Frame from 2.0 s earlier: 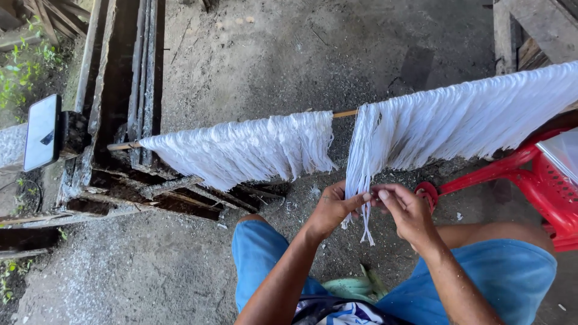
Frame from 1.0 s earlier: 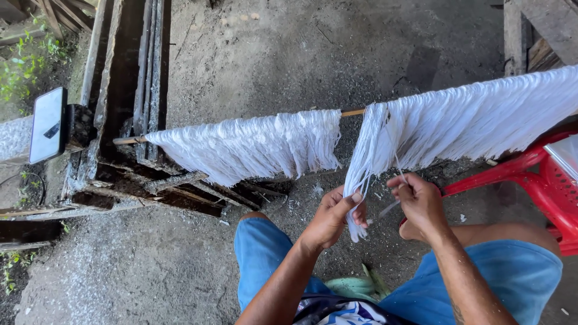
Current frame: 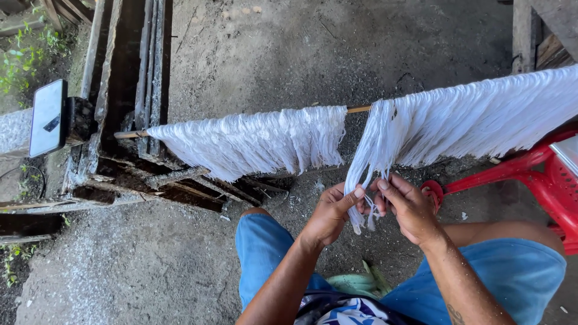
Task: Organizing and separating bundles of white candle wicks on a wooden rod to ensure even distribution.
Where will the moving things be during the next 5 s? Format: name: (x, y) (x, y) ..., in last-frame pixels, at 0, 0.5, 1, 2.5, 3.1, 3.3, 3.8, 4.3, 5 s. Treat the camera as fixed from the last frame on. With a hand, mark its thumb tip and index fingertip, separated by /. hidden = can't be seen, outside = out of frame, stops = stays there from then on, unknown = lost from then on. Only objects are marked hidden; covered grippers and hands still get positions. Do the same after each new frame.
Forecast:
left hand: (365, 189)/(364, 192) (367, 196)/(368, 201) (366, 200)/(364, 198) (359, 201)/(355, 220) (366, 199)/(361, 200) (367, 203)/(363, 203) (370, 208)/(365, 204) (373, 189)/(367, 190) (368, 184)/(362, 187)
right hand: (381, 181)/(373, 188) (377, 186)/(370, 186) (377, 191)/(374, 189) (398, 181)/(384, 178) (370, 189)/(368, 192) (367, 188)/(365, 192) (363, 194)/(362, 191) (366, 192)/(364, 188) (367, 178)/(366, 175)

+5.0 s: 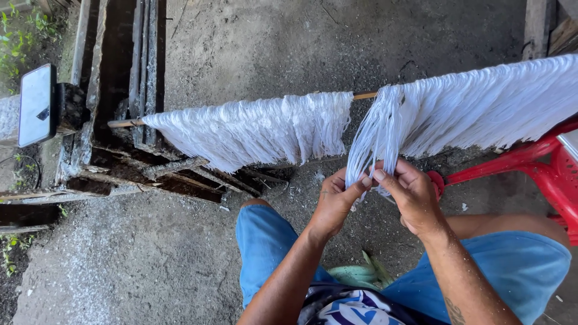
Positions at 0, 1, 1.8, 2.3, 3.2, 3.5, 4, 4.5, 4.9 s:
left hand: (375, 176)/(369, 180) (370, 190)/(370, 196) (367, 180)/(369, 192) (348, 179)/(348, 182) (371, 163)/(368, 174) (373, 165)/(371, 178) (362, 180)/(363, 192) (354, 172)/(354, 173) (342, 178)/(347, 182)
right hand: (374, 170)/(373, 166) (380, 164)/(372, 168) (388, 161)/(382, 162) (379, 176)/(377, 179) (380, 175)/(384, 172) (372, 178)/(375, 175) (399, 166)/(388, 163) (369, 168)/(369, 166) (388, 166)/(386, 165)

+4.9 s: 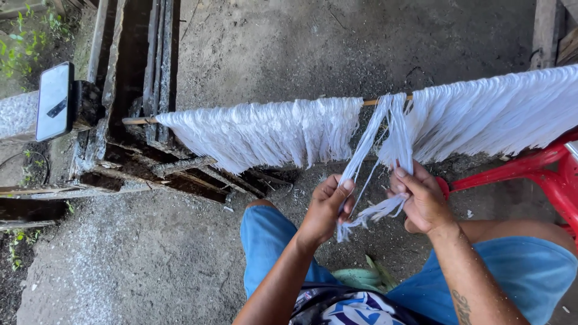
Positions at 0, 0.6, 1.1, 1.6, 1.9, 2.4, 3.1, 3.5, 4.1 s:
left hand: (350, 180)/(355, 184) (364, 186)/(362, 189) (363, 181)/(363, 184) (356, 180)/(357, 183) (340, 177)/(350, 182) (364, 196)/(362, 195) (328, 179)/(335, 183) (337, 190)/(345, 203) (345, 220)/(349, 233)
right hand: (396, 169)/(394, 168) (365, 174)/(367, 177) (366, 177)/(365, 174) (376, 179)/(375, 174) (399, 173)/(392, 172) (377, 187)/(370, 181) (376, 183)/(375, 179) (398, 166)/(398, 162) (389, 172)/(389, 172)

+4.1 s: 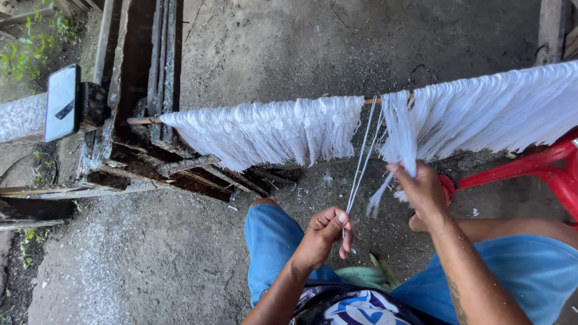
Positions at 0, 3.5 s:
black smartphone: (62, 104) (20, 104)
left hand: (348, 216)/(351, 229) (86, 135)/(26, 113)
right hand: (391, 168)/(391, 169) (332, 199)/(322, 195)

